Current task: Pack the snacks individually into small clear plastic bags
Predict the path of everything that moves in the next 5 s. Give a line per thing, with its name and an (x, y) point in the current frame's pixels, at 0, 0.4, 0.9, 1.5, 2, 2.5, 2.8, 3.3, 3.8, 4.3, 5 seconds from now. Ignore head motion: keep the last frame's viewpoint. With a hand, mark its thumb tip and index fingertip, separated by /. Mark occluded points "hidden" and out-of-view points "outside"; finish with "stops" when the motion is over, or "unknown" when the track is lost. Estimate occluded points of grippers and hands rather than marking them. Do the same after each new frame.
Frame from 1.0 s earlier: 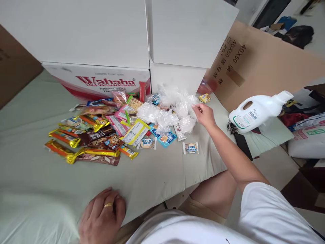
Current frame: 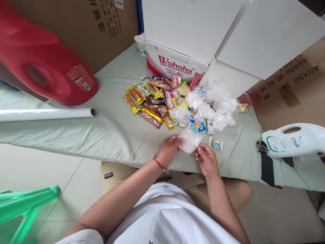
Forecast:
clear plastic wrap sheet: (190, 141) (189, 145) (183, 139) (181, 143) (194, 149) (204, 158) (199, 145) (195, 153) (182, 137) (180, 146) (164, 151)
left hand: (187, 139)/(183, 141) (189, 152)/(188, 149) (174, 132)/(169, 136) (187, 151)/(181, 147) (176, 141)/(172, 141) (186, 138)/(185, 137) (179, 134)/(176, 131) (173, 143)/(169, 141) (180, 134)/(172, 139) (159, 128)/(157, 135) (113, 148)/(107, 160)
right hand: (198, 147)/(198, 148) (193, 144)/(193, 144) (204, 151)/(204, 151) (188, 146)/(187, 147) (210, 143)/(211, 146) (219, 148)/(219, 143) (232, 140)/(229, 140) (226, 142)/(226, 142) (197, 133)/(194, 138) (207, 137)/(206, 139) (190, 138)/(190, 142)

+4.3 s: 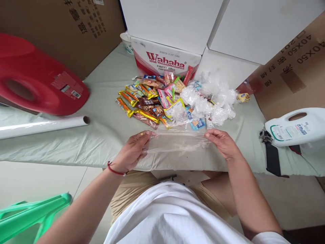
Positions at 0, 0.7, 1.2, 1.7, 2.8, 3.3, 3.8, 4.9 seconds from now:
clear plastic wrap sheet: (179, 146) (163, 153) (166, 157) (167, 154) (205, 156) (217, 144) (184, 156) (174, 151)
left hand: (153, 130)/(154, 137) (108, 156)/(105, 168) (159, 168)/(156, 172) (122, 172)/(118, 174) (176, 165)/(178, 163) (196, 154)/(189, 154) (165, 152)/(163, 155) (151, 128)/(150, 130)
right hand: (205, 134)/(205, 136) (187, 137)/(189, 140) (189, 146)/(191, 148) (199, 144)/(200, 145) (192, 129)/(183, 128) (187, 128)/(184, 127) (187, 131)/(184, 130) (186, 123)/(184, 118)

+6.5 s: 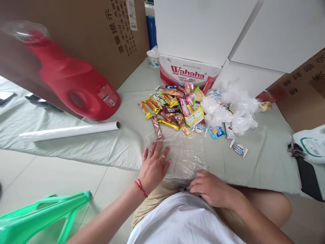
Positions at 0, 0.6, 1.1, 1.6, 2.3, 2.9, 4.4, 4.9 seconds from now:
clear plastic wrap sheet: (184, 159) (181, 159) (191, 159) stops
yellow wafer packet: (194, 117) (194, 117) (194, 117) (194, 117) (203, 111) (190, 156) (185, 149) (184, 147)
left hand: (168, 159)/(169, 148) (167, 149)/(168, 143) (175, 154)/(173, 140) (175, 152)/(174, 139) (179, 157)/(174, 139) (176, 157)/(172, 138) (174, 159)/(170, 142) (173, 159)/(169, 141)
right hand: (195, 193)/(192, 199) (189, 149)/(186, 142) (211, 121)/(213, 108) (230, 118)/(228, 104) (209, 114)/(206, 109) (189, 153)/(184, 154) (186, 161)/(184, 143) (185, 120)/(189, 114)

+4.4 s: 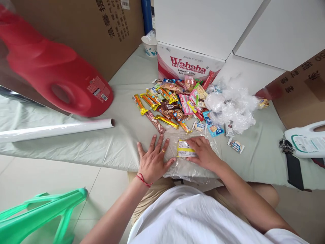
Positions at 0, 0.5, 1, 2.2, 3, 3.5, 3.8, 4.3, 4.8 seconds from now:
clear plastic wrap sheet: (192, 163) (192, 163) (192, 163) (192, 163) (193, 158) (202, 161) (195, 151) (205, 154) (197, 149)
pink Nabati wafer packet: (185, 104) (185, 104) (193, 108) (191, 149) (195, 149) (195, 149) (195, 149) (194, 148) (192, 145)
left hand: (174, 157)/(170, 140) (173, 157)/(168, 139) (175, 158)/(169, 139) (165, 157)/(163, 138) (163, 171)/(168, 165) (161, 168)/(160, 171) (160, 144)/(158, 145) (146, 150)/(145, 149) (187, 152)/(192, 146)
right hand: (186, 159)/(184, 141) (185, 118)/(189, 112) (203, 109)/(199, 105) (190, 158)/(185, 140) (204, 179)/(197, 168) (217, 166)/(211, 163) (209, 140)/(206, 140) (208, 152)/(201, 147) (199, 137)/(194, 130)

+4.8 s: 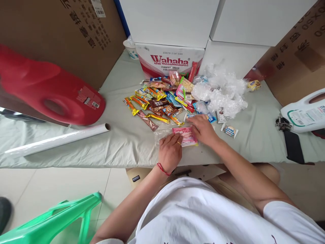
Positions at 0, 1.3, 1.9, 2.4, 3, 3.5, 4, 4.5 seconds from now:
clear plastic wrap sheet: (182, 137) (186, 140) (197, 138) (194, 139) (195, 138) (195, 141) (185, 141) (181, 140)
right hand: (190, 127)/(184, 121) (189, 149)/(178, 147) (205, 137)/(197, 139) (204, 129)/(204, 117) (224, 134)/(221, 135) (208, 138)/(209, 138) (183, 135)/(183, 138) (186, 140)/(182, 140)

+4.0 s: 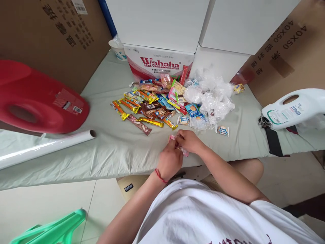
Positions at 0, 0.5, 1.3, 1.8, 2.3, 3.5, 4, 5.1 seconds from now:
clear plastic wrap sheet: (179, 144) (174, 144) (249, 125) (237, 95) (238, 90) (241, 93) stops
yellow wafer packet: hidden hidden (249, 125) (237, 95) (238, 90) (241, 93) stops
crumpled clear plastic wrap: hidden hidden hidden hidden hidden (190, 135) (188, 136) (185, 145)
left hand: (179, 151)/(181, 150) (176, 148)/(172, 141) (171, 150)/(176, 135) unknown
right hand: (176, 138)/(176, 142) (180, 143)/(175, 143) (261, 121)/(263, 121) (247, 89)/(246, 91) (243, 85)/(239, 85) (197, 138)/(197, 138) (202, 137)/(202, 138) (191, 140)/(190, 140)

